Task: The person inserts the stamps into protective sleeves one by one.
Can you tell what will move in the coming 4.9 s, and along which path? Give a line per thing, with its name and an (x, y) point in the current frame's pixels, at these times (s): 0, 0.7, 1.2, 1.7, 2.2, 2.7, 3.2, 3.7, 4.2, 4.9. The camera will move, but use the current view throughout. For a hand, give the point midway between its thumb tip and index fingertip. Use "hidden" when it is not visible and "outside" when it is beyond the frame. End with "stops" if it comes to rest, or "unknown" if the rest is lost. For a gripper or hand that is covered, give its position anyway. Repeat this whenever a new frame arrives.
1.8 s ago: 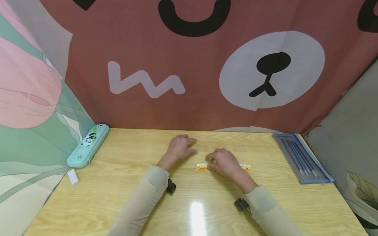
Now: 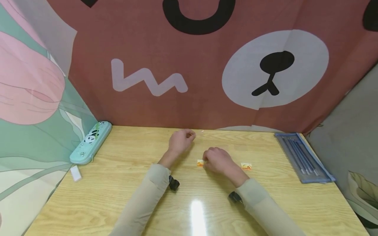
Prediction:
yellow-orange stamp: (201, 163) (205, 155) (212, 145) (214, 141) (217, 140) stops
clear plastic stamp sleeve: (198, 133) (193, 133) (197, 138) (193, 140) (193, 146) (195, 140) (194, 137) (194, 131) (194, 131) (197, 137)
left hand: (197, 136) (194, 138) (197, 143) (196, 141) (194, 148) (199, 145) (198, 140) (198, 134) (196, 132) (199, 134)
right hand: (210, 165) (208, 157) (215, 145) (218, 139) (222, 140) (224, 139) stops

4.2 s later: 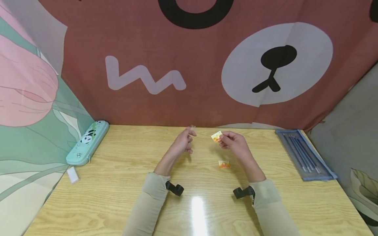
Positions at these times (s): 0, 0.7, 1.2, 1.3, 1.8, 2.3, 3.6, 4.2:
clear plastic stamp sleeve: (193, 130) (196, 136) (197, 135) (195, 137) (196, 135) (200, 137) stops
left hand: (195, 131) (198, 133) (197, 136) (196, 136) (197, 137) (200, 137) stops

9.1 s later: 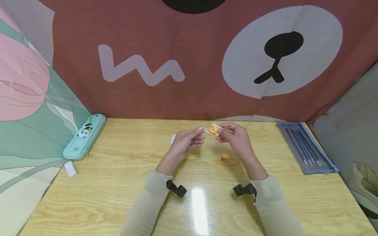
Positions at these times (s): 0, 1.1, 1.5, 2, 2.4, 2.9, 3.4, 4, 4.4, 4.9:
yellow-orange stamp: (215, 129) (213, 133) (214, 134) (213, 134) (213, 134) (212, 134) (211, 136) stops
clear plastic stamp sleeve: (205, 130) (206, 131) (206, 132) (206, 133) (207, 134) (207, 134) (208, 136) stops
left hand: (205, 131) (205, 131) (206, 131) (208, 133) (209, 133) (208, 133) (208, 134) (209, 135) stops
right hand: (219, 129) (218, 132) (217, 133) (217, 132) (216, 133) (219, 131) (217, 133) (215, 134) stops

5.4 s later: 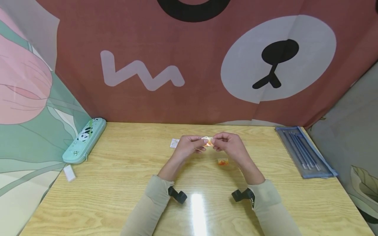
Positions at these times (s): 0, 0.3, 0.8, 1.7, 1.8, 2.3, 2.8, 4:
yellow-orange stamp: (208, 142) (208, 140) (208, 141) (206, 139) (206, 139) (207, 141) (209, 140) (199, 139)
clear plastic stamp sleeve: (207, 142) (207, 140) (207, 141) (206, 139) (206, 139) (207, 141) (208, 139) (199, 139)
left hand: (209, 141) (210, 139) (207, 140) (207, 138) (207, 138) (208, 139) (210, 137) (201, 139)
right hand: (213, 140) (214, 138) (214, 139) (213, 138) (213, 138) (214, 138) (215, 137) (226, 139)

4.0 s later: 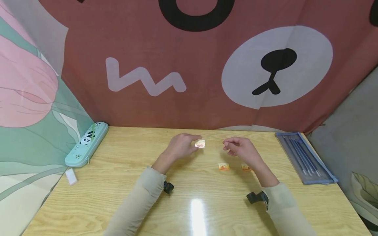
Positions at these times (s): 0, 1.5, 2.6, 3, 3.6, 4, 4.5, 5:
yellow-orange stamp: (200, 144) (194, 149) hidden hidden (193, 149) stops
clear plastic stamp sleeve: (200, 144) (194, 149) hidden hidden (193, 149) stops
yellow-orange stamp: (224, 167) (224, 167) (224, 166) (224, 166) (231, 157) (233, 151) (236, 146) (233, 143)
clear plastic stamp sleeve: (220, 146) (220, 146) (220, 146) (220, 146) (220, 146) (220, 150) (220, 144) (206, 146)
left hand: (202, 143) (196, 150) (217, 148) (219, 148) (221, 148) (221, 151) (217, 146) (211, 145)
right hand: (226, 143) (230, 164) (229, 167) (229, 167) (235, 158) (237, 150) (239, 147) (237, 147)

